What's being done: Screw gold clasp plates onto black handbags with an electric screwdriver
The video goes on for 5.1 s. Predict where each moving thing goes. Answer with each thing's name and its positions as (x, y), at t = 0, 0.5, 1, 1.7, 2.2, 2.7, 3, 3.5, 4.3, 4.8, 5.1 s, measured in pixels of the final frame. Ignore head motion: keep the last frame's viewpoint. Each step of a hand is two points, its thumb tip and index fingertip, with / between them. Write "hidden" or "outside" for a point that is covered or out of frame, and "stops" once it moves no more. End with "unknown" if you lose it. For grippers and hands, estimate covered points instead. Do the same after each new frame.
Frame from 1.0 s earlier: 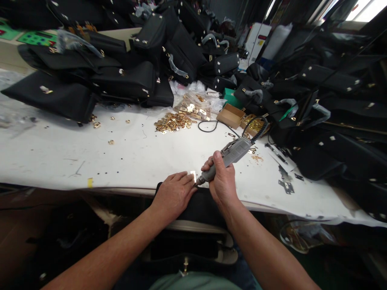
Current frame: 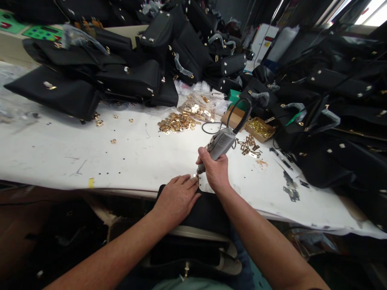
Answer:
grey corded electric screwdriver: (218, 147) (199, 144) (211, 143) (218, 139) (219, 138) (227, 134) (210, 140) (205, 155) stops
black handbag: (193, 229) (192, 226) (193, 226) stops
left hand: (198, 194)/(200, 184) (198, 194)/(200, 183) (197, 193)/(199, 183) (199, 187)/(198, 174) (200, 184)/(199, 175) (200, 189)/(198, 174) (199, 189)/(197, 174) (200, 189)/(198, 175) (199, 189)/(195, 172) (195, 190)/(196, 192) (195, 190)/(195, 192)
right hand: (199, 149)/(201, 156) (186, 154)/(192, 161) (193, 150)/(198, 160) (198, 146)/(201, 156) (200, 146)/(202, 156) (213, 138)/(213, 147) (207, 151)/(209, 149) (202, 167)/(201, 163) (199, 175)/(196, 175) stops

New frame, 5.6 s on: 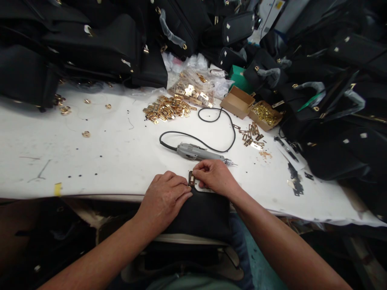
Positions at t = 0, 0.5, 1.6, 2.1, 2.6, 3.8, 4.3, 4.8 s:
grey corded electric screwdriver: (201, 154) (201, 154) (202, 154) (201, 153) (220, 123) (215, 135) (213, 135) (206, 134)
left hand: (190, 192)/(191, 193) (189, 192)/(195, 187) (190, 192)/(196, 188) (191, 196)/(196, 187) (193, 197)/(196, 186) stops
right hand: (194, 173)/(193, 175) (193, 173)/(192, 176) (209, 158)/(208, 153) (207, 161)/(205, 152) (217, 139)/(213, 137) (192, 147)/(195, 157) (187, 150)/(192, 157) (185, 149)/(191, 160)

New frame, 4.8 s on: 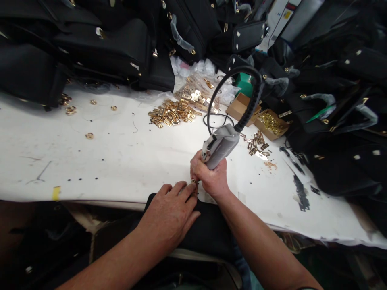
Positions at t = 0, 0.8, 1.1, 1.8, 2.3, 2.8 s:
grey corded electric screwdriver: (218, 149) (233, 154) (219, 148) (242, 166) stops
black handbag: (193, 246) (191, 252) (188, 251) stops
left hand: (198, 210)/(199, 196) (197, 211)/(199, 199) (196, 212)/(199, 199) (198, 202)/(199, 200) stops
right hand: (191, 159)/(196, 170) (199, 159)/(202, 163) (191, 153)/(194, 161) (210, 169)/(211, 180) (209, 171)/(211, 183) (214, 170)/(214, 181)

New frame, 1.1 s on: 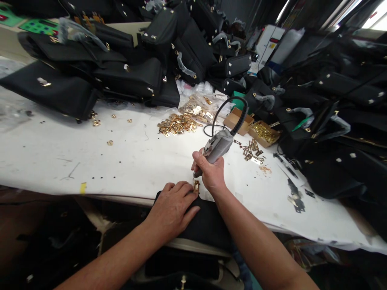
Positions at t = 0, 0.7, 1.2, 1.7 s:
grey corded electric screwdriver: (215, 149) (231, 160) stops
left hand: (197, 207)/(200, 196) (199, 197)/(200, 197) stops
right hand: (193, 153)/(195, 160) (207, 161)/(209, 173) (207, 163)/(209, 175) (210, 163)/(211, 174)

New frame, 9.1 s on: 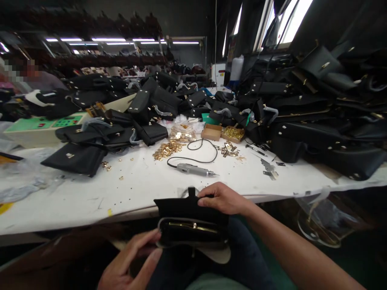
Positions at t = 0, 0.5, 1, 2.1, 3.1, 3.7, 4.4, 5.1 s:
black handbag: (192, 226) (196, 221) (201, 220) (193, 211) (187, 203) (193, 218) (195, 224) (192, 224)
gold clasp plate: hidden hidden hidden hidden hidden (184, 166) (188, 180) (187, 183)
left hand: (160, 248)/(158, 231) (194, 204)/(193, 206) (193, 202)/(195, 200) (187, 200)/(182, 209) (182, 192)/(181, 194) (188, 191)/(190, 193) (185, 192)/(185, 184) (185, 186)/(188, 181)
right hand: (199, 204)/(201, 209) (200, 190)/(196, 196) (195, 202)/(195, 202) (182, 159)/(181, 161) (167, 150)/(166, 151) (188, 169)/(184, 170) (190, 179)/(190, 179) (187, 180)/(183, 182)

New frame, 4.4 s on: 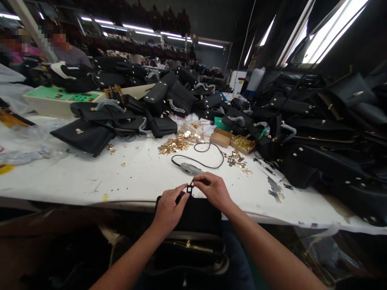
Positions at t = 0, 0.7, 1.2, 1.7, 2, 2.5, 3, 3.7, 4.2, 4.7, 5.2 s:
left hand: (186, 194)/(187, 186) (187, 189)/(190, 184) (186, 189)/(190, 183) (187, 187)/(191, 183) (188, 186)/(192, 184) (189, 185)/(192, 185) (186, 196)/(188, 187) (187, 196)/(189, 197) stops
right hand: (194, 182)/(194, 182) (191, 183)/(186, 184) (193, 183)/(189, 183) (191, 187)/(187, 184) (192, 185)/(187, 184) (193, 184)/(188, 183) (193, 185)/(190, 182) (193, 184)/(190, 185) (192, 184)/(190, 186) (193, 191)/(190, 186) (192, 191)/(189, 186)

